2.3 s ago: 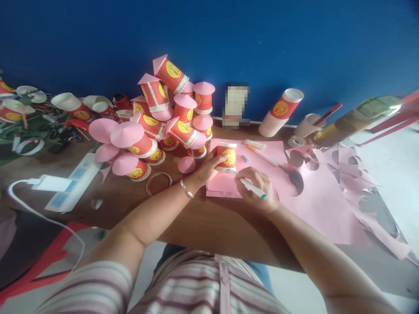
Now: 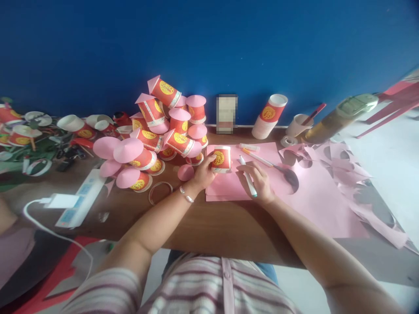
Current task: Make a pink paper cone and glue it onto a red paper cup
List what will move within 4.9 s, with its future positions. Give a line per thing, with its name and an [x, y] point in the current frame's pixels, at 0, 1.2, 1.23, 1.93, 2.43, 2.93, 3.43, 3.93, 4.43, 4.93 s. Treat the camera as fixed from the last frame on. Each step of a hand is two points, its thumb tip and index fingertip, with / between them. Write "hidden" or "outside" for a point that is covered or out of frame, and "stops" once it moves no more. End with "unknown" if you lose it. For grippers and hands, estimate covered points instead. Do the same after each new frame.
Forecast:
white marker with teal end: [248, 177] [245, 188] [245, 188] [247, 186] [248, 185] [248, 184] [248, 184] [247, 186] [246, 190] [245, 190]
left hand: [217, 156]/[217, 157] [219, 157]/[222, 157] [219, 157]/[222, 157] [220, 158]/[224, 156] [221, 158]/[225, 158] [221, 159]/[227, 158] [221, 159]/[226, 157] stops
right hand: [239, 172]/[236, 170] [231, 181]/[231, 182] [231, 182]/[230, 182] [233, 179]/[234, 182] [234, 178]/[234, 179] [235, 177]/[233, 177] [236, 176]/[235, 178] [236, 178]/[234, 180] [233, 181]/[232, 183] [234, 182]/[232, 183]

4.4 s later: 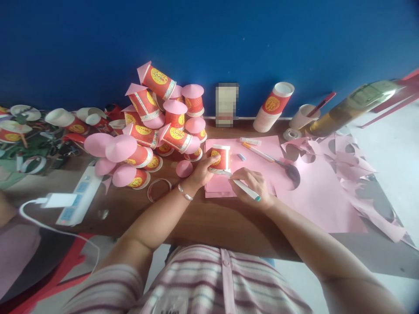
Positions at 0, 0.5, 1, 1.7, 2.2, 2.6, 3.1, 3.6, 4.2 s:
white marker with teal end: [246, 189] [245, 188] [247, 188] [244, 191] [245, 189] [248, 190] [246, 191] [239, 177] [246, 184]
right hand: [233, 179]/[232, 182] [233, 180]/[232, 182] [236, 178]/[234, 180] [232, 182]/[230, 184] [234, 179]/[231, 181] [235, 180]/[232, 182] [232, 182]/[229, 180] [233, 177]/[225, 168] [233, 179]/[231, 176]

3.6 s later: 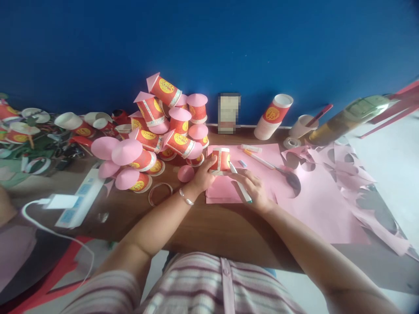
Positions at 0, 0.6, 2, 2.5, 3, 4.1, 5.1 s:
white marker with teal end: [241, 183] [248, 190] [251, 188] [251, 188] [251, 188] [251, 188] [248, 193]
right hand: [234, 182]/[227, 173] [235, 184]/[233, 182] [237, 181]/[234, 179] [237, 181]/[234, 180] [237, 181]/[234, 179] [238, 180]/[236, 179] [235, 185]/[233, 185]

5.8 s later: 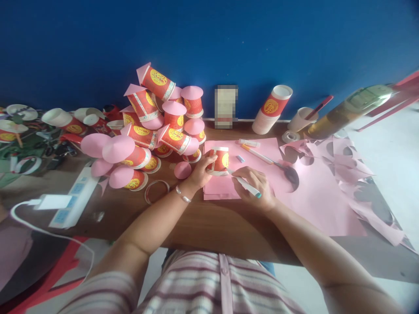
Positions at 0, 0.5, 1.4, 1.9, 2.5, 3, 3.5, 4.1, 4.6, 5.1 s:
right hand: [235, 178]/[233, 179] [235, 179]/[232, 180] [233, 183]/[230, 183] [233, 183]/[230, 183] [233, 181]/[230, 181] [234, 178]/[232, 179] [234, 181]/[232, 182] [233, 182]/[230, 183] [232, 182]/[229, 182] [230, 185]/[226, 184]

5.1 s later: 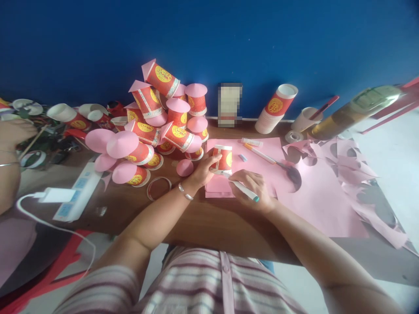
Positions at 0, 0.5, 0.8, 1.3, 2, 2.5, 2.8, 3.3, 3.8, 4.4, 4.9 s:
white marker with teal end: [245, 190] [248, 193] [245, 174] [243, 175] [246, 189] [244, 194] [243, 192] [246, 189] stops
right hand: [233, 183]/[229, 182] [232, 184]/[229, 182] [236, 175]/[233, 169] [240, 173]/[230, 167] [234, 180]/[228, 174] [230, 185]/[227, 184] [229, 184]/[226, 184] [233, 181]/[230, 180] stops

